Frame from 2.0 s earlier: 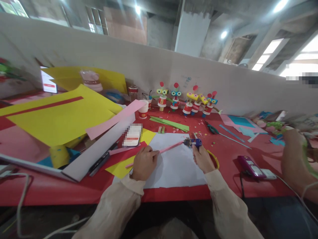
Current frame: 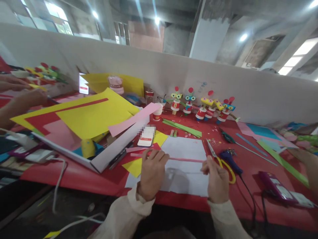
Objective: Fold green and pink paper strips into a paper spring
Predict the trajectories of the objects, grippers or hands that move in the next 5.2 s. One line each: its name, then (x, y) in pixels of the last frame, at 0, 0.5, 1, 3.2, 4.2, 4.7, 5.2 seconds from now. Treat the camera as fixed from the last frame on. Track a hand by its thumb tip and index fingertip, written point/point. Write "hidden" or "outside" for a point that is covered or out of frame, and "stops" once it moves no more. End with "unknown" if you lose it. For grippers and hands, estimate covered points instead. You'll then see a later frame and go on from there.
narrow pink paper strip: (170, 159) (167, 154) (155, 153) (174, 111) (166, 108) (143, 120) (145, 122)
narrow green paper strip: (180, 127) (180, 127) (180, 127) (195, 114) (213, 120) (186, 137) (186, 137)
left hand: (163, 160)/(169, 160) (175, 172)/(179, 168) unknown

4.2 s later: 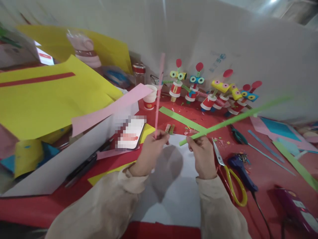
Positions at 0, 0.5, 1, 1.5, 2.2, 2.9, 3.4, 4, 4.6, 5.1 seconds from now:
narrow pink paper strip: (160, 95) (116, 114) (123, 118) (193, 119) (189, 116) (175, 107) (177, 108) (183, 114) (181, 113) (174, 105)
narrow green paper strip: (234, 119) (187, 139) (187, 139) (187, 139) (182, 127) (167, 126) (166, 123) (170, 124) (169, 125) (165, 122)
blue hot glue gun: (240, 167) (240, 167) (240, 167) (240, 167) (240, 167) (243, 163) (209, 182) (202, 182) (201, 180) (233, 175)
left hand: (172, 136)/(168, 142) (165, 126)/(169, 136) (173, 135)/(174, 137) (171, 145)/(177, 142) (187, 150)/(183, 155) (182, 144)/(177, 147) (182, 145)/(174, 149) (182, 150)/(176, 154) (182, 148)/(175, 152) (180, 144)/(171, 145)
right hand: (186, 138)/(188, 135) (195, 148)/(194, 140) (243, 176)/(244, 168) unknown

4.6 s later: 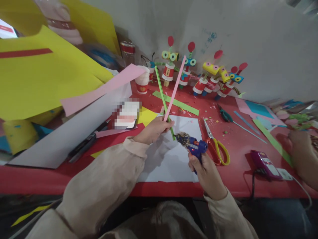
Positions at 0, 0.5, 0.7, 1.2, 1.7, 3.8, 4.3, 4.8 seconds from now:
narrow pink paper strip: (175, 89) (168, 81) (162, 77) (166, 71) (137, 82) (128, 99) (143, 103) (145, 99)
narrow green paper strip: (164, 103) (160, 99) (157, 97) (159, 92) (197, 91) (182, 118) stops
blue hot glue gun: (194, 146) (220, 141) (224, 134) (223, 139) (223, 139) (223, 139) (223, 139) (219, 131)
left hand: (177, 123)/(171, 126) (175, 118)/(167, 120) (173, 114)/(168, 116) (173, 115)/(167, 118) (157, 99)/(164, 104) (173, 116)/(171, 115) (177, 123)/(174, 122) (171, 128)/(170, 127)
right hand: (191, 157)/(190, 159) (214, 149)/(215, 144) (221, 138)/(226, 136) (170, 130)/(170, 128) (177, 117)/(178, 119) unknown

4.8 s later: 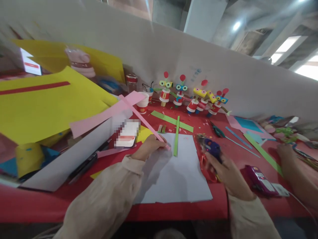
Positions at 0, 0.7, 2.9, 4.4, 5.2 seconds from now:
narrow pink paper strip: (144, 121) (147, 118) (127, 120) (137, 121) (139, 122)
narrow green paper strip: (177, 135) (177, 135) (177, 135) (179, 116) (181, 114)
blue hot glue gun: (211, 147) (183, 152) hidden (214, 153) (214, 153)
left hand: (167, 146)/(166, 145) (166, 147)/(167, 146) (165, 134)/(165, 135) (166, 133)/(164, 135) (169, 138)/(167, 137)
right hand: (206, 155)/(204, 154) (184, 156)/(183, 166) unknown

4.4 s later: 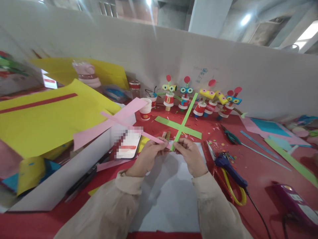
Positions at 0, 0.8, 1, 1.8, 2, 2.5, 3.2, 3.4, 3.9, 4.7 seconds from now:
narrow pink paper strip: (137, 131) (139, 131) (139, 131) (131, 134) (134, 135) (126, 137) (231, 180) (229, 159) (209, 125) (187, 110)
narrow green paper strip: (184, 122) (186, 120) (185, 121) (180, 112) (179, 113) (179, 112) (175, 111) (171, 113) (146, 112) (136, 134)
left hand: (169, 143)/(167, 145) (172, 149)/(171, 148) (172, 150)/(170, 150) (170, 147)/(167, 145) (169, 147)/(167, 145) (169, 150)/(169, 146) (172, 149)/(167, 147) (171, 147)/(168, 144) (171, 145)/(169, 147) (173, 148)/(172, 148)
right hand: (174, 143)/(175, 145) (175, 143)/(176, 145) (174, 143)/(175, 145) (172, 146)/(170, 147) (171, 146)/(169, 146) (171, 146)/(171, 147) (168, 150)/(166, 150) (169, 151)/(167, 149) (173, 146)/(172, 148) (173, 146)/(176, 141)

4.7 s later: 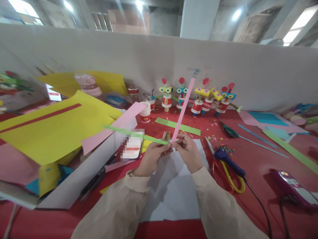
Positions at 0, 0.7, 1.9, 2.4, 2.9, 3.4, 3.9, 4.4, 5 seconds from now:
narrow pink paper strip: (183, 110) (172, 99) (179, 107) (174, 109) (176, 102) (177, 106) (177, 111) (172, 111) (158, 115)
narrow green paper strip: (138, 135) (132, 137) (133, 136) (133, 137) (133, 136) (134, 138) (126, 139) (229, 152) (212, 135)
right hand: (173, 143)/(175, 138) (170, 145)/(169, 149) (172, 144)/(170, 144) (181, 139)/(180, 145) (177, 141)/(174, 145) (174, 143)/(171, 144) (173, 143)/(171, 143) (171, 146)/(169, 144) (172, 143)/(171, 143)

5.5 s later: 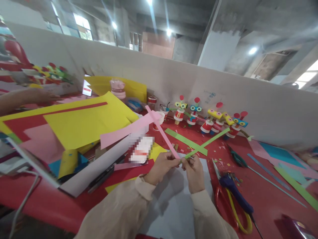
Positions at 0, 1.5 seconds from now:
narrow pink paper strip: (163, 133) (145, 141)
narrow green paper strip: (206, 143) (191, 131)

